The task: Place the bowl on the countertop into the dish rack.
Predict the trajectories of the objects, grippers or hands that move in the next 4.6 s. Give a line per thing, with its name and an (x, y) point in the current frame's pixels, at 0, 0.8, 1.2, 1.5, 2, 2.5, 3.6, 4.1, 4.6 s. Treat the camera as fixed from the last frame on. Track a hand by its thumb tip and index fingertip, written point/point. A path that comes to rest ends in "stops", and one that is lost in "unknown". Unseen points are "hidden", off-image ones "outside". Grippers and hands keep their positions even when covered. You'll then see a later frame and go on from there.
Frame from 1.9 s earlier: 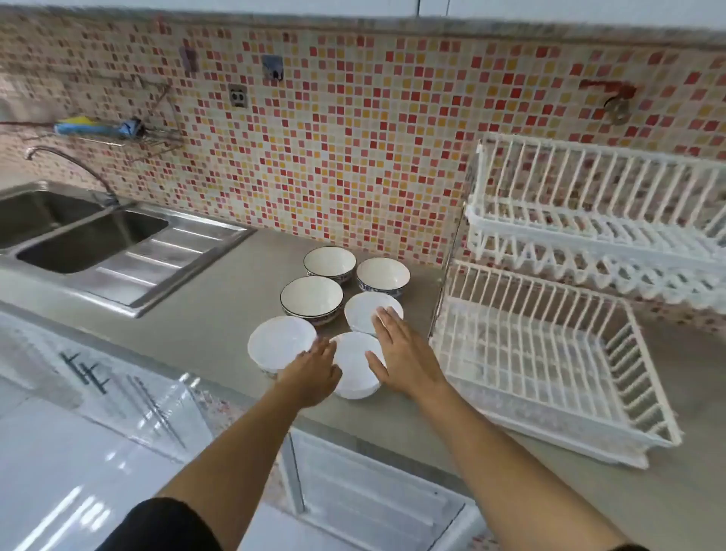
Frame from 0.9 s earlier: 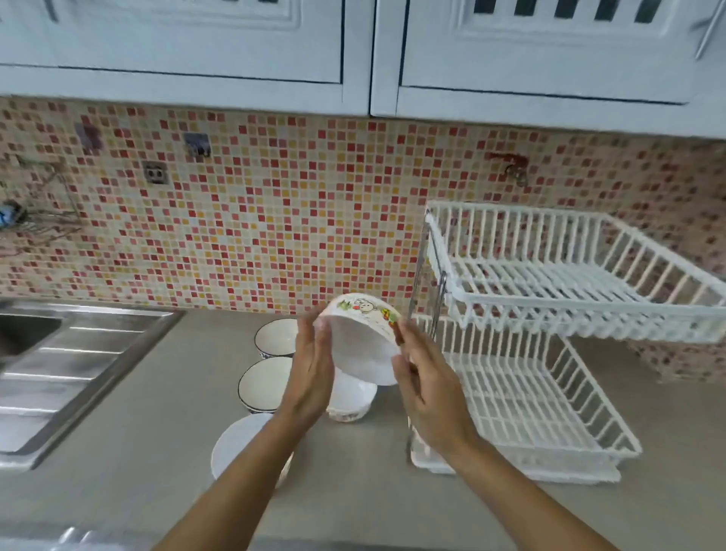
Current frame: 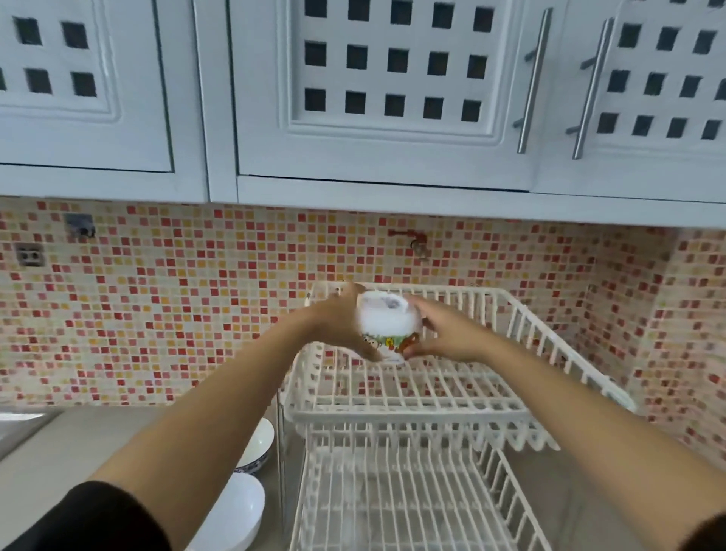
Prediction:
white bowl with colorful cartoon print: (388, 326) (369, 353) (369, 353) (369, 353) (369, 353) (369, 353) (369, 353) hidden hidden
white bowl with colorful cartoon print: outside outside outside outside outside (133, 317) (384, 334) (362, 349) (362, 349)
left hand: (379, 364)/(368, 293) (349, 315)/(338, 266) (103, 402)/(94, 377) outside outside (60, 317)/(66, 302) (379, 368)/(358, 295) (267, 295)/(249, 267) (163, 477)/(164, 467)
right hand: (396, 358)/(395, 295) (377, 328)/(378, 268) (129, 402)/(145, 347) outside/(139, 533) outside (156, 318)/(208, 320) (393, 368)/(399, 307) (278, 296)/(308, 251) (204, 475)/(240, 444)

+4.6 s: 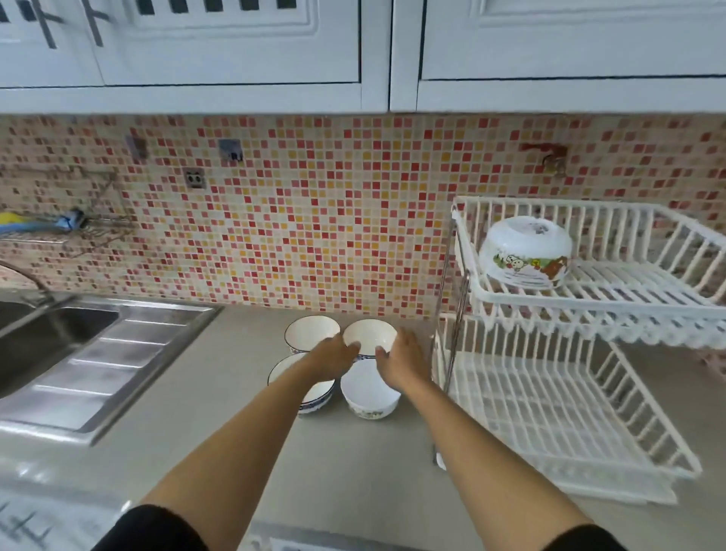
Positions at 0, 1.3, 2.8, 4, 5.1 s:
white bowl with printed decoration: (370, 390) (346, 384) (540, 260) (552, 257) (552, 257)
left hand: (356, 346)/(348, 342) (312, 361)/(311, 381) (551, 240)/(513, 227) (316, 325)/(302, 312) (280, 375)/(269, 383)
right hand: (379, 350)/(399, 333) (367, 378)/(376, 377) (572, 302)/(567, 217) (341, 333)/(359, 299) (333, 375)/(333, 375)

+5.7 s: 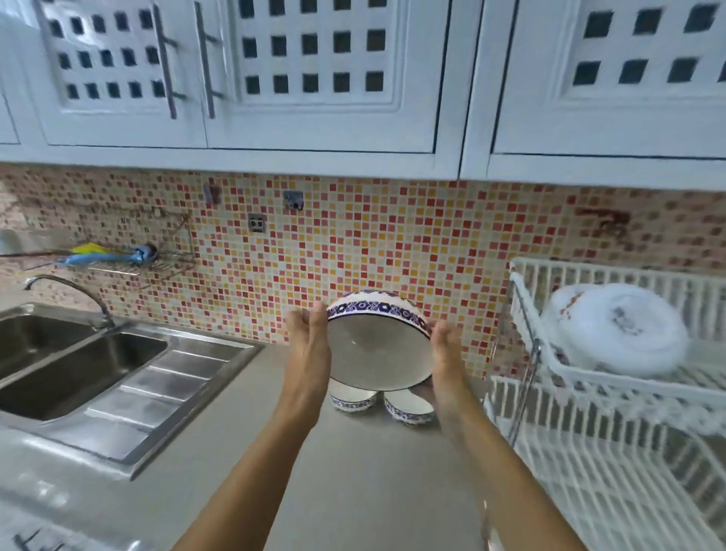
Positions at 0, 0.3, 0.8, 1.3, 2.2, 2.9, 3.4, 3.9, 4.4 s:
bowl with dark blue patterned band: (378, 341) (527, 276) outside outside outside outside stops
left hand: (314, 297)/(328, 309) (448, 246)/(468, 230) outside outside outside/(721, 295) (532, 292)/(513, 252) (383, 400)/(368, 388) (391, 396)/(386, 410) (402, 401)/(390, 409)
right hand: (433, 311)/(420, 319) (631, 304)/(568, 250) outside outside outside (595, 298)/(600, 253) (429, 398)/(449, 372) (442, 407)/(456, 417) (423, 405)/(426, 419)

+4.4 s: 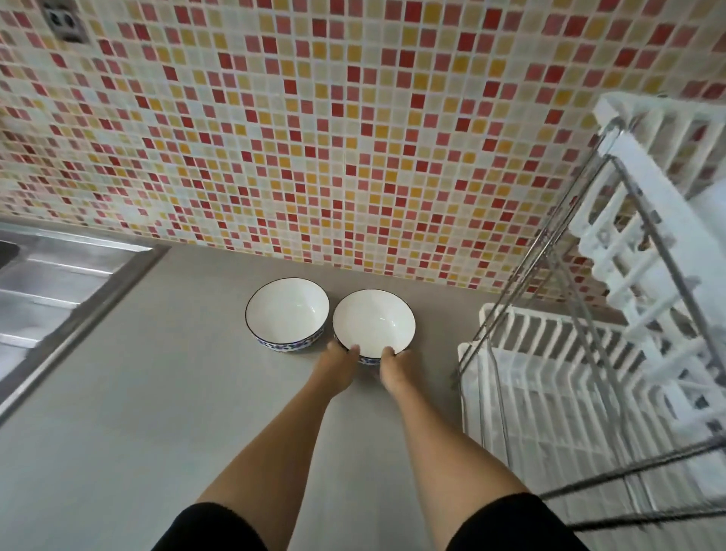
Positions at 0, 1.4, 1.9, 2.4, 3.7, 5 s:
blue floral bowl: (373, 325) hidden hidden outside outside outside

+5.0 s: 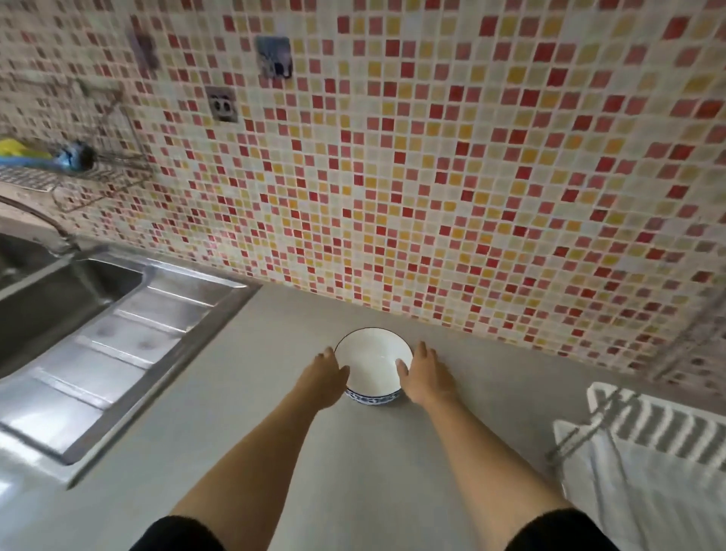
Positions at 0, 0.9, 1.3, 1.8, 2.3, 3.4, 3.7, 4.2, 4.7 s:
blue floral bowl: (372, 365) (383, 347) (492, 501) hidden hidden hidden hidden hidden hidden
left hand: (345, 365)/(329, 357) (328, 362)/(329, 332) (354, 473)/(321, 313) unknown
right hand: (400, 356)/(423, 341) (435, 362)/(445, 335) (686, 536)/(646, 390) unknown

